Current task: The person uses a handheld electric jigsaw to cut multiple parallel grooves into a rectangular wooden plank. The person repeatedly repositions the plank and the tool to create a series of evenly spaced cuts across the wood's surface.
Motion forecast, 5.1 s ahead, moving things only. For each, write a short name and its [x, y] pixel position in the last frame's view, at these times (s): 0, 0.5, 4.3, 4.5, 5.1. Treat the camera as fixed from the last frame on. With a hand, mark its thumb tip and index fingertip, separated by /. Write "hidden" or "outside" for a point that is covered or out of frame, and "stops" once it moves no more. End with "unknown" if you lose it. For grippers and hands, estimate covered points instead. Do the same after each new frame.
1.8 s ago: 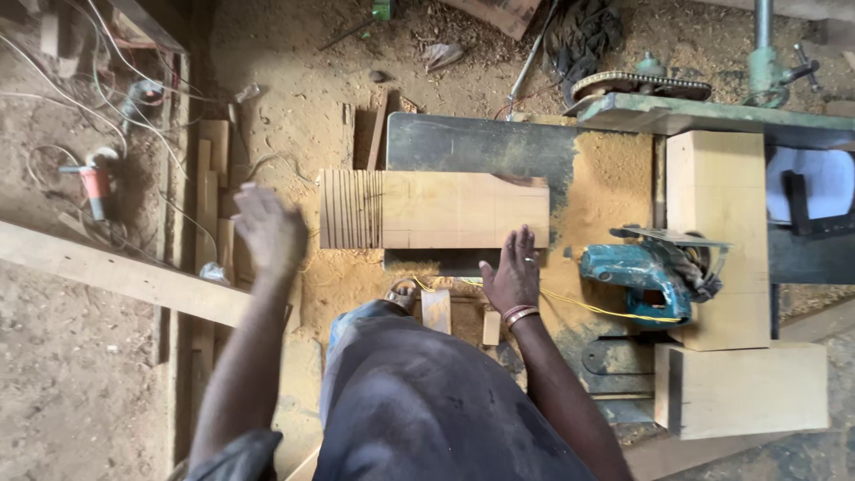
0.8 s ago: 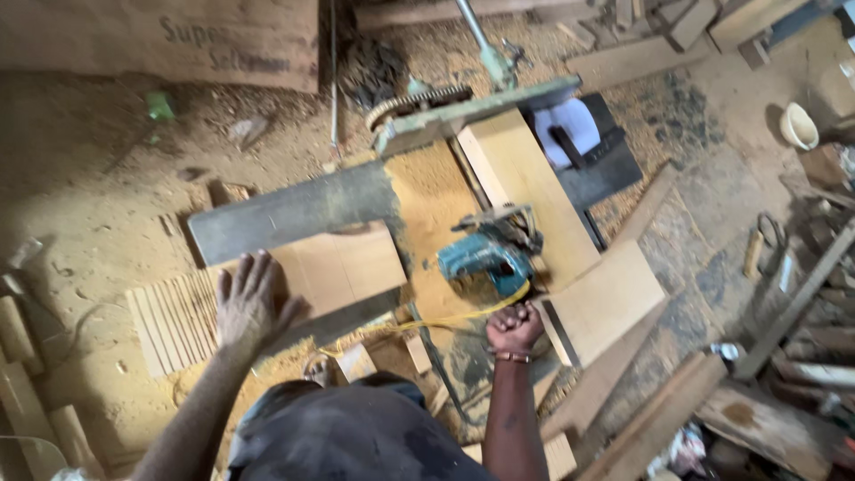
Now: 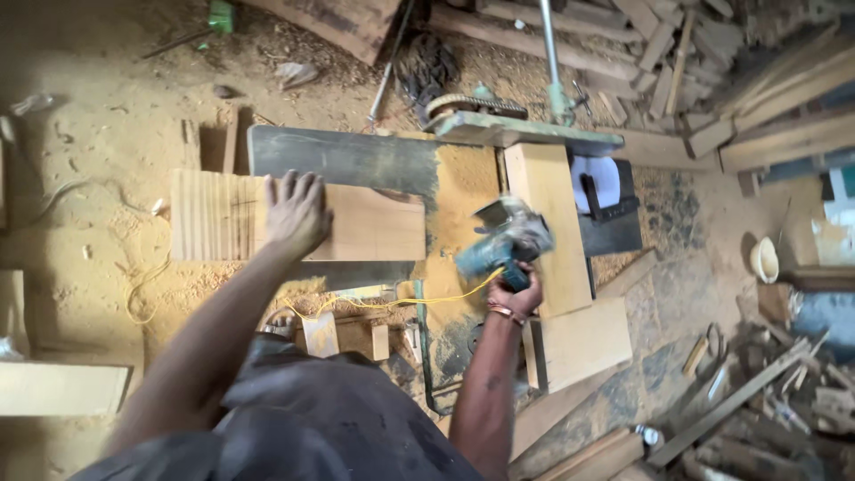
teal handheld power saw with yellow cord: [506, 244] [434, 283] [410, 247] [409, 243] [406, 222]
left hand: [332, 209]/[317, 175] [325, 213]/[307, 190] unknown
right hand: [533, 268]/[530, 266] [453, 281]/[459, 275] [423, 236]/[424, 233] [421, 232]/[422, 228] [416, 209]/[418, 207]

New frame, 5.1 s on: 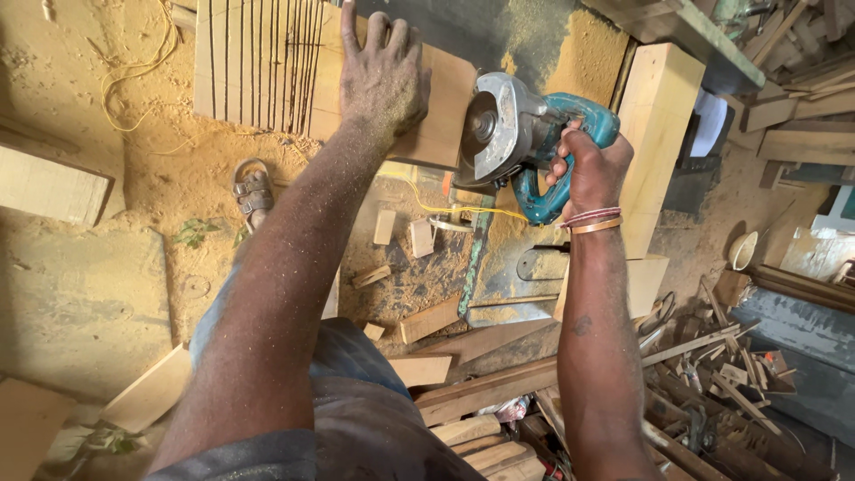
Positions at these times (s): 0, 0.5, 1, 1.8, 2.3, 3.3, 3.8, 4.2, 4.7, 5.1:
grooved wooden plank: [361, 87] [360, 84] [364, 83] [353, 77] [352, 72] [352, 76] [354, 95] [349, 83] [337, 72] [336, 73]
teal handheld power saw with yellow cord: [533, 138] [535, 121] [553, 49] [516, 218] [534, 131] [520, 238] [548, 151] [580, 45] [539, 236] [540, 216]
left hand: [425, 69]/[404, 28] [419, 71]/[401, 31] [415, 76]/[401, 41] [423, 60]/[423, 36] [418, 69]/[415, 43] [417, 66]/[415, 48] [421, 100]/[412, 62] [416, 74]/[413, 59] stops
right hand: [569, 130]/[572, 126] [574, 111]/[577, 107] [600, 31]/[600, 29] [539, 217]/[546, 210] [567, 121]/[575, 117] [546, 239]/[553, 232] [578, 130]/[583, 128] [615, 37]/[615, 37] [564, 235]/[570, 228] [566, 217]/[572, 213]

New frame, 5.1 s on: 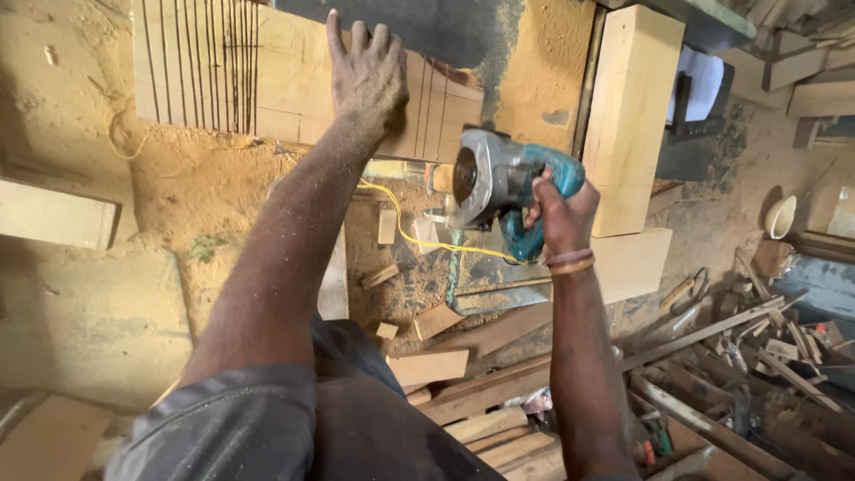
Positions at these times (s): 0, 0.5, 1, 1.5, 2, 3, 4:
teal handheld power saw with yellow cord: [512, 183] [528, 82] [531, 143] [505, 161] [522, 28] [519, 172] [526, 126]
right hand: [536, 180]/[542, 176] [559, 57]/[562, 54] [558, 134]/[564, 124] [530, 157]/[536, 153] [558, 4]/[558, 4] [545, 163]/[551, 160] [556, 116]/[560, 105]

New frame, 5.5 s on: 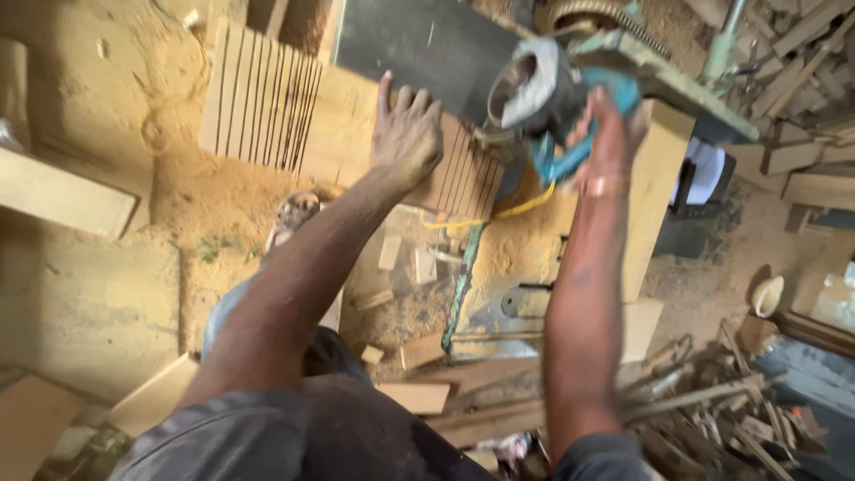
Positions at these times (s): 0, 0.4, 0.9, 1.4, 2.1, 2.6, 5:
grooved wooden plank: [355, 130] [365, 178] [422, 135] [426, 140] [427, 124] [397, 128] hidden
teal handheld power saw with yellow cord: [558, 102] [562, 278] [553, 250] [557, 252] [573, 269] [577, 264] [468, 217]
left hand: [427, 127]/[427, 114] [281, 217]/[323, 160] [273, 124]/[333, 95] [296, 119]/[341, 93] [435, 118]/[444, 71] [417, 120]/[415, 86] unknown
right hand: [593, 103]/[592, 101] [594, 305]/[586, 305] [578, 290]/[573, 291] [582, 293]/[577, 285] [590, 312]/[584, 313] [602, 304]/[597, 305] [494, 223]/[500, 216]

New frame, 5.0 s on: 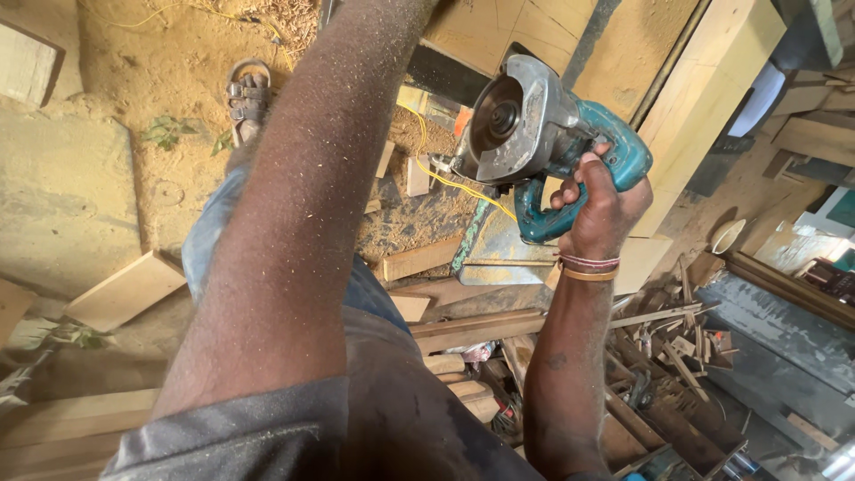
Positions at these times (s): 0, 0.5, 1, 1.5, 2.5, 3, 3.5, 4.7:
teal handheld power saw with yellow cord: [550, 140] [560, 128] [567, 129] [577, 116] [599, 79] [622, 51] outside [587, 79]
right hand: [589, 157]/[598, 147] [600, 147]/[608, 135] [611, 142]/[619, 129] [628, 130]/[636, 121] [655, 82]/[661, 73] [683, 51]/[689, 43] outside [632, 75]/[642, 70]

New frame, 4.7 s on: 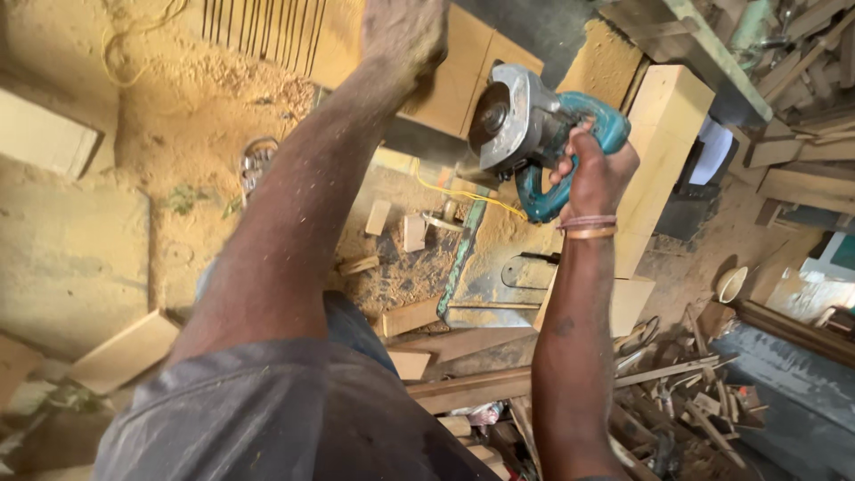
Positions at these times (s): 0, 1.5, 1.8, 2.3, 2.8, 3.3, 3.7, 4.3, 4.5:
grooved wooden plank: [374, 47] [358, 20] [362, 26] [363, 19] [356, 19] [360, 22] [362, 19] [357, 7] [357, 20]
teal handheld power saw with yellow cord: [542, 134] [554, 147] [584, 66] [588, 124] [553, 171] [618, 23] [576, 181] [578, 155] [593, 110]
left hand: [410, 45]/[422, 8] [437, 24]/[437, 2] [441, 24]/[438, 12] [431, 33]/[439, 7] [438, 42]/[449, 7] [453, 24]/[450, 8] [441, 34]/[452, 10] [449, 28]/[456, 5] [451, 25]/[449, 14]
right hand: [576, 129]/[583, 125] [589, 135]/[595, 133] [630, 49]/[631, 46] [623, 126]/[628, 115] [582, 168]/[586, 168] [668, 5]/[668, 2] [615, 173]/[622, 164] [613, 150]/[618, 150] [634, 100]/[637, 97]

